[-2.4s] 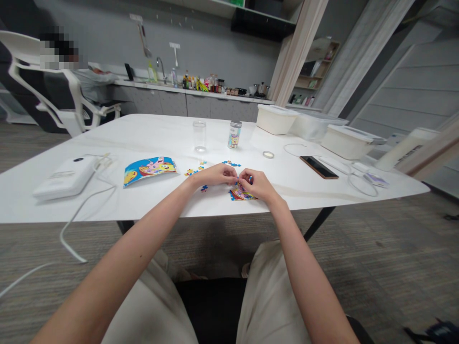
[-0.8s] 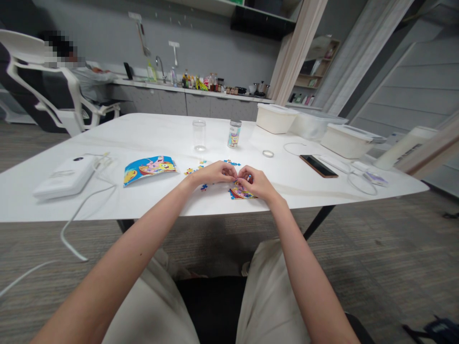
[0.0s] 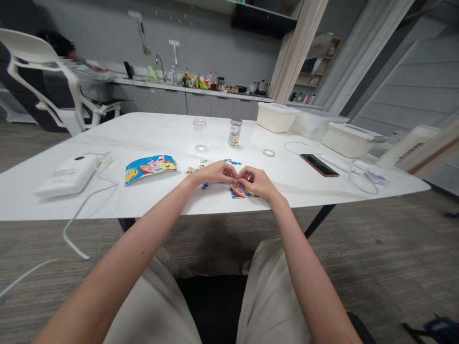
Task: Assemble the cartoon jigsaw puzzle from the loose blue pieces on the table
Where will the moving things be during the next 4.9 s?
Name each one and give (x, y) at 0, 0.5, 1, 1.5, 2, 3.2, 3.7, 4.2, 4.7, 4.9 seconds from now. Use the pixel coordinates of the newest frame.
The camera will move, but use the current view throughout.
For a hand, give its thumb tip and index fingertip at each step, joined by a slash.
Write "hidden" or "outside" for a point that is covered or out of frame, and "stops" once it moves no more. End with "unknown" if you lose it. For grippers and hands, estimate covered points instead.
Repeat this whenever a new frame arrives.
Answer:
left hand: (237, 183)/(237, 183) (238, 184)/(235, 184) (238, 184)/(234, 185) (238, 185)/(234, 185) (237, 184)/(235, 184) (228, 174)/(228, 174) (230, 176)/(229, 175) (227, 176)/(224, 173) (205, 163)/(204, 165) (202, 161)/(201, 164)
right hand: (240, 181)/(239, 180) (241, 182)/(238, 181) (242, 184)/(238, 182) (242, 184)/(238, 183) (242, 182)/(238, 180) (244, 178)/(239, 178) (244, 177)/(239, 178) (250, 173)/(245, 173) (257, 170)/(251, 170) (257, 170)/(250, 171)

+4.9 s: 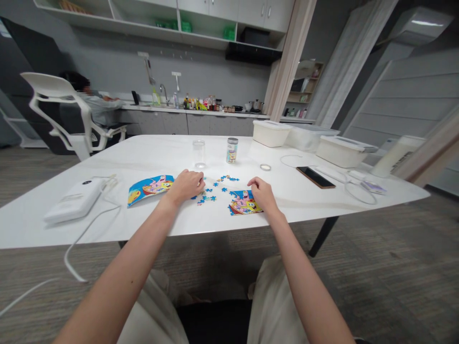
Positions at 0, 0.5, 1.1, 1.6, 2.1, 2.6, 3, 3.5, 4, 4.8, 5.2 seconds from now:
small blue jigsaw piece: hidden hidden hidden hidden hidden hidden (214, 184) (230, 188) (232, 193) stops
left hand: (202, 179)/(200, 182) (189, 174)/(188, 177) (205, 188)/(202, 189) (203, 188)/(201, 187) (189, 176)/(190, 174) (215, 188)/(219, 190) (214, 189)/(216, 188) (229, 188)/(229, 189) (233, 195)/(228, 194) (230, 195)/(232, 194) (199, 176)/(199, 176)
right hand: (254, 186)/(248, 187) (253, 187)/(247, 188) (252, 187)/(246, 189) (252, 188)/(246, 189) (252, 188)/(245, 190) (251, 188)/(245, 190) (251, 188)/(245, 190) (240, 191)/(236, 191) (235, 194)/(234, 196) (235, 195)/(234, 198) (237, 192)/(235, 195)

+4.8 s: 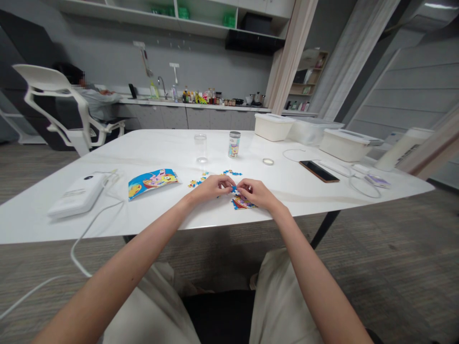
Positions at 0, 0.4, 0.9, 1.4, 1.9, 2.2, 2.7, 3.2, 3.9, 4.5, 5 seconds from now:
left hand: (233, 189)/(235, 188) (202, 171)/(202, 170) (207, 177)/(207, 177) (190, 176)/(189, 179) (190, 185)/(190, 184) (189, 182)/(191, 182) (205, 180)/(207, 182) stops
right hand: (238, 190)/(237, 192) (240, 186)/(238, 189) (242, 186)/(239, 189) (245, 183)/(241, 186) (248, 180)/(245, 183) (250, 180)/(246, 182) (242, 174)/(240, 172) (241, 174)/(235, 174) (239, 175)/(230, 173) (235, 175)/(231, 174) (234, 175)/(230, 169)

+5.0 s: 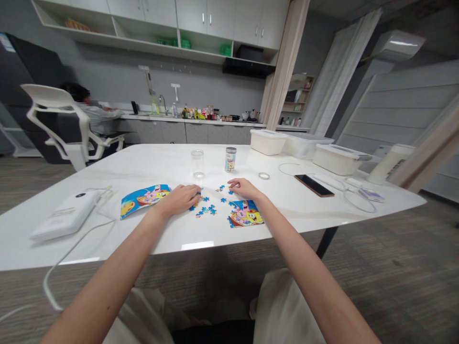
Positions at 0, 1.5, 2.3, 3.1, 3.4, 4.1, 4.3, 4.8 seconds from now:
blue patterned jigsaw piece: (232, 186) (233, 187) (229, 200) (229, 202) stops
left hand: (200, 196)/(202, 196) (201, 197)/(202, 197) (203, 192)/(203, 194) (232, 230)/(235, 218) (232, 229)/(234, 219) (232, 229)/(234, 220) (229, 228)/(229, 215) (229, 228)/(231, 228)
right hand: (231, 190)/(227, 184) (234, 190)/(229, 187) (229, 200)/(227, 199) (232, 205)/(229, 200) (233, 207)/(229, 203) (230, 207)/(227, 202) (230, 208)/(226, 203) (229, 211)/(225, 205)

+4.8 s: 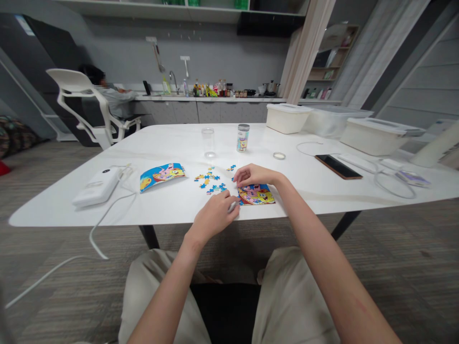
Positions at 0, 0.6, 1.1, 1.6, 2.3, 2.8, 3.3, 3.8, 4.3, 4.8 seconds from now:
blue patterned jigsaw piece: (237, 183) (235, 185) (237, 184) (235, 184) (234, 179) (250, 169) stops
left hand: (238, 205)/(240, 206) (238, 205)/(239, 207) (238, 205)/(241, 204) (238, 205)/(241, 205) (238, 205)/(240, 203) (238, 205)/(241, 199) (237, 204)/(238, 197) (237, 203)/(238, 198) (235, 204)/(235, 200) (234, 204)/(232, 206)
right hand: (238, 189)/(235, 184) (238, 189)/(234, 185) (240, 190)/(236, 185) (238, 190)/(234, 186) (236, 182)/(234, 181) (249, 159)/(247, 165) (254, 162)/(251, 166) (250, 163)/(246, 167) (258, 168)/(253, 168) (247, 166)/(243, 166)

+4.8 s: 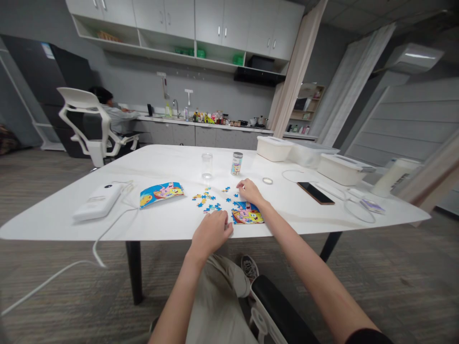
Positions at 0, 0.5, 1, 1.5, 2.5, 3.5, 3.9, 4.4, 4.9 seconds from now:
small blue jigsaw piece: hidden hidden (215, 197) (231, 201) (232, 204) stops
left hand: (228, 223)/(227, 225) (229, 224)/(223, 234) (228, 224)/(222, 234) (227, 223)/(227, 221) (234, 220)/(234, 214) stops
right hand: (241, 188)/(236, 188) (230, 191)/(223, 187) (214, 200)/(213, 199) (233, 204)/(231, 204) (233, 205)/(230, 206) (237, 188)/(235, 192) (245, 184)/(242, 187) (245, 187)/(242, 191) (245, 191)/(243, 193)

